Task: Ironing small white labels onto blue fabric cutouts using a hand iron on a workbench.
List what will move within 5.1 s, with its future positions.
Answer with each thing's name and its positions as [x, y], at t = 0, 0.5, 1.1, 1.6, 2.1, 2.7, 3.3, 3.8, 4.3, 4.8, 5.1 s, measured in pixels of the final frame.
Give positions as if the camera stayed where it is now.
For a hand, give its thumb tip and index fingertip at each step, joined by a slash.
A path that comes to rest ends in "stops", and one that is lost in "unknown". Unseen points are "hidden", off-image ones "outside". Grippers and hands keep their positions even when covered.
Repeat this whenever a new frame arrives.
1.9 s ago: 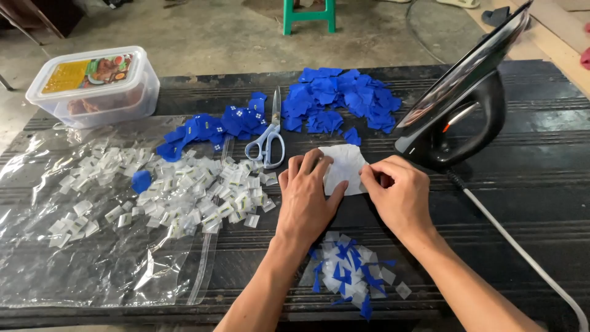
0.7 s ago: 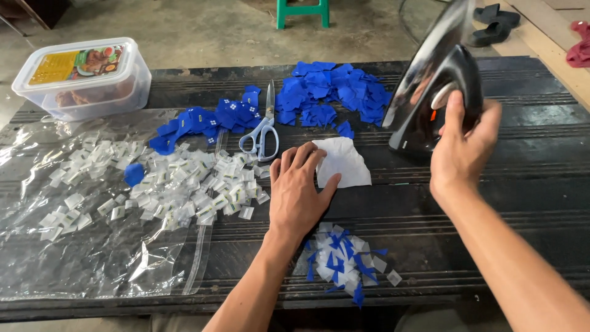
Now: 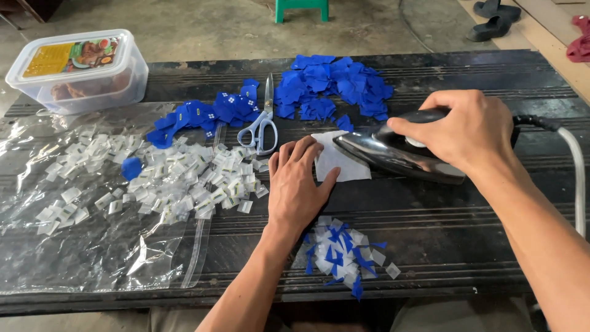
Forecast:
black and chrome clothes iron: [415, 150] [412, 152] [412, 148] [412, 150] [423, 142] [443, 82] [460, 93] [451, 94] stops
white pressing paper: [341, 158] [340, 157] [340, 157] [339, 157] [341, 156] [341, 155] [343, 154] [341, 155] [338, 151] [332, 146] [331, 140]
left hand: [337, 170]/[321, 148] [338, 170]/[322, 148] [337, 169]/[322, 148] [337, 169]/[322, 148] [336, 169]/[322, 149] [342, 172]/[322, 149] [355, 179]/[325, 143] [351, 179]/[337, 162] [341, 170]/[337, 168] [323, 156]/[323, 156] [321, 152]/[323, 151]
right hand: [390, 118]/[421, 123] [383, 124]/[412, 120] [383, 120]/[410, 115] [384, 122]/[412, 117] [401, 112]/[426, 105] [496, 52]/[474, 77] [514, 85]/[495, 100] [498, 91]/[473, 107] [492, 108]/[506, 117] [354, 165]/[343, 157] [345, 167]/[336, 158]

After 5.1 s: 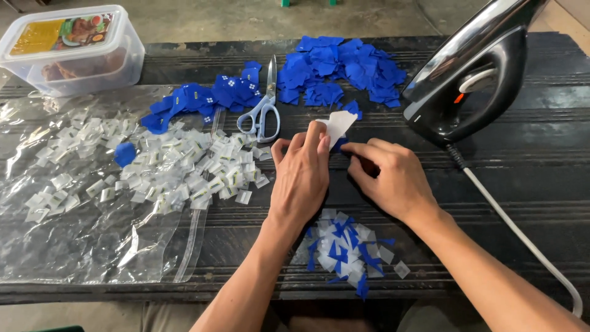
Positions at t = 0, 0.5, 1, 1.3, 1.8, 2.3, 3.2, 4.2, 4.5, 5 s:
white pressing paper: [338, 125] [284, 105] [303, 124] [283, 125] stops
blue fabric cutout with white logo: [339, 145] [339, 139] [338, 141] [337, 140] [339, 143] [338, 146] [345, 142] [349, 141] [351, 142] [348, 135]
left hand: [326, 140]/[329, 139] [279, 131]/[283, 125] [308, 155]/[308, 143] [314, 146]/[298, 137] [340, 152]/[330, 142] [338, 154]/[337, 142] [342, 147]/[345, 118] [339, 139]/[327, 110] stops
right hand: [352, 157]/[343, 147] [352, 158]/[342, 152] [352, 161]/[343, 148] [353, 161]/[340, 148] [349, 156]/[350, 144] [344, 146]/[349, 139] [355, 141]/[351, 138] [354, 132]/[358, 130] [355, 132]/[357, 120] [351, 140]/[354, 134]

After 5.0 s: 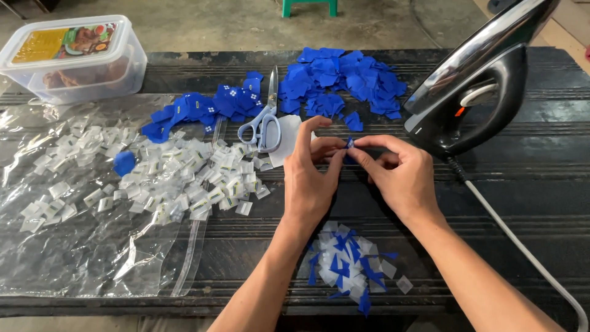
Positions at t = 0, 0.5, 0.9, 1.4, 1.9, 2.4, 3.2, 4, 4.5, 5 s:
blue fabric cutout with white logo: [349, 148] [349, 153] [350, 153] [340, 147] [339, 148] [337, 146] [293, 114] [237, 97] stops
clear label backing film: [350, 142] [350, 143] [352, 144] [356, 158] [361, 254] hidden hidden hidden hidden hidden
plain blue fabric cutout: [353, 121] [353, 121] [353, 121] [353, 121] [353, 121] [353, 121] [353, 121] [353, 121] [357, 123] [351, 142]
left hand: [340, 153]/[329, 122] [340, 154]/[331, 123] [340, 156]/[331, 123] [329, 149]/[321, 122] [328, 149]/[317, 124] [327, 147]/[313, 122] [286, 111]/[281, 109] [280, 113]/[283, 106] [330, 157]/[337, 139] [334, 170]/[350, 151]
right hand: [353, 152]/[355, 146] [354, 148]/[353, 144] [359, 146]/[356, 144] [361, 150]/[359, 150] [356, 252]/[350, 242] [353, 163]/[350, 158] [353, 141]/[346, 137] [357, 144]/[347, 141] [348, 153]/[347, 138] [365, 145]/[366, 134]

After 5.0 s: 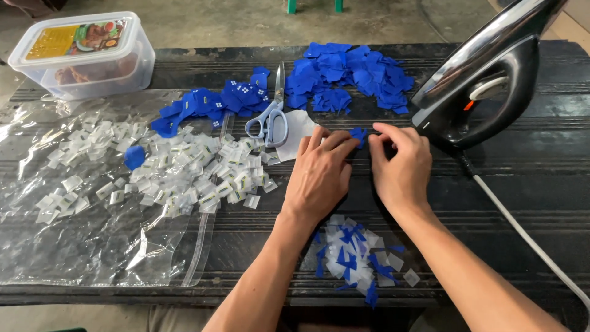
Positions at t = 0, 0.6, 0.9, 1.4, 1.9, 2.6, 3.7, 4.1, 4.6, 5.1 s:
plain blue fabric cutout: [359, 136] [357, 147] [357, 152] [357, 146] [355, 147] [354, 143] [353, 144] stops
left hand: [341, 164]/[357, 145] [343, 163]/[355, 160] [337, 162]/[355, 163] [335, 160]/[352, 163] [333, 160]/[351, 162] [325, 159]/[348, 156] [326, 159]/[349, 157] [329, 159]/[349, 160] [309, 162]/[334, 157] [208, 182]/[201, 179]
right hand: [372, 140]/[373, 128] [354, 137]/[353, 128] [354, 139]/[355, 131] [372, 127]/[376, 132] [359, 141]/[359, 135] [356, 156]/[352, 153] [360, 148]/[360, 134] [361, 149]/[358, 135] [364, 145]/[363, 130] [367, 145]/[364, 133]

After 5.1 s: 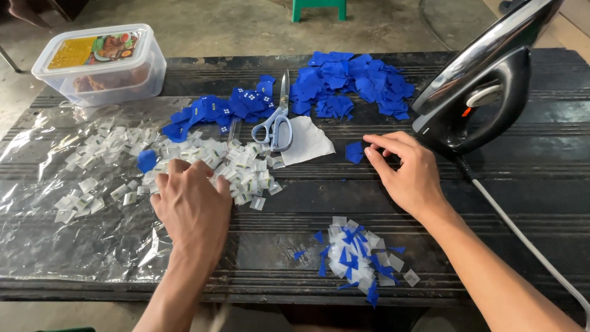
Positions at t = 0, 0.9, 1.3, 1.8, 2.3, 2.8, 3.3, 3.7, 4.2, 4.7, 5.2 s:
small translucent white label: hidden hidden [217, 163] [240, 153] [249, 153] [247, 151] [248, 147] [253, 155] [358, 141] [366, 149] [371, 146]
left hand: [216, 185]/[209, 182] [206, 174]/[208, 176] [229, 160]/[229, 158] [243, 159]/[241, 153] [242, 158]/[249, 148] [238, 156]/[243, 150] [238, 154]/[244, 145] [250, 159]/[255, 150] [355, 144]/[359, 133] [361, 148]/[369, 139] [367, 149]/[370, 141]

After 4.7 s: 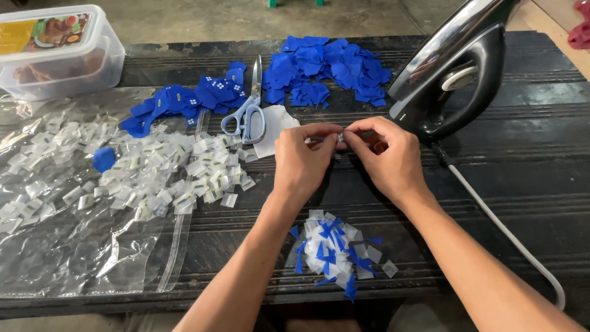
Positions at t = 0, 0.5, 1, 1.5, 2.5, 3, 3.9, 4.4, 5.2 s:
left hand: [335, 137]/[343, 127] [341, 138]/[344, 130] [338, 134]/[338, 127] [324, 148]/[327, 142] [321, 154]/[322, 153] [324, 156]/[327, 154] stops
right hand: [344, 132]/[346, 130] [348, 134]/[347, 120] [339, 141]/[345, 133] [345, 142]/[346, 136] [344, 144]/[344, 136] [340, 140]/[338, 131] [338, 140]/[335, 125] [332, 138]/[331, 134] [334, 136]/[330, 128]

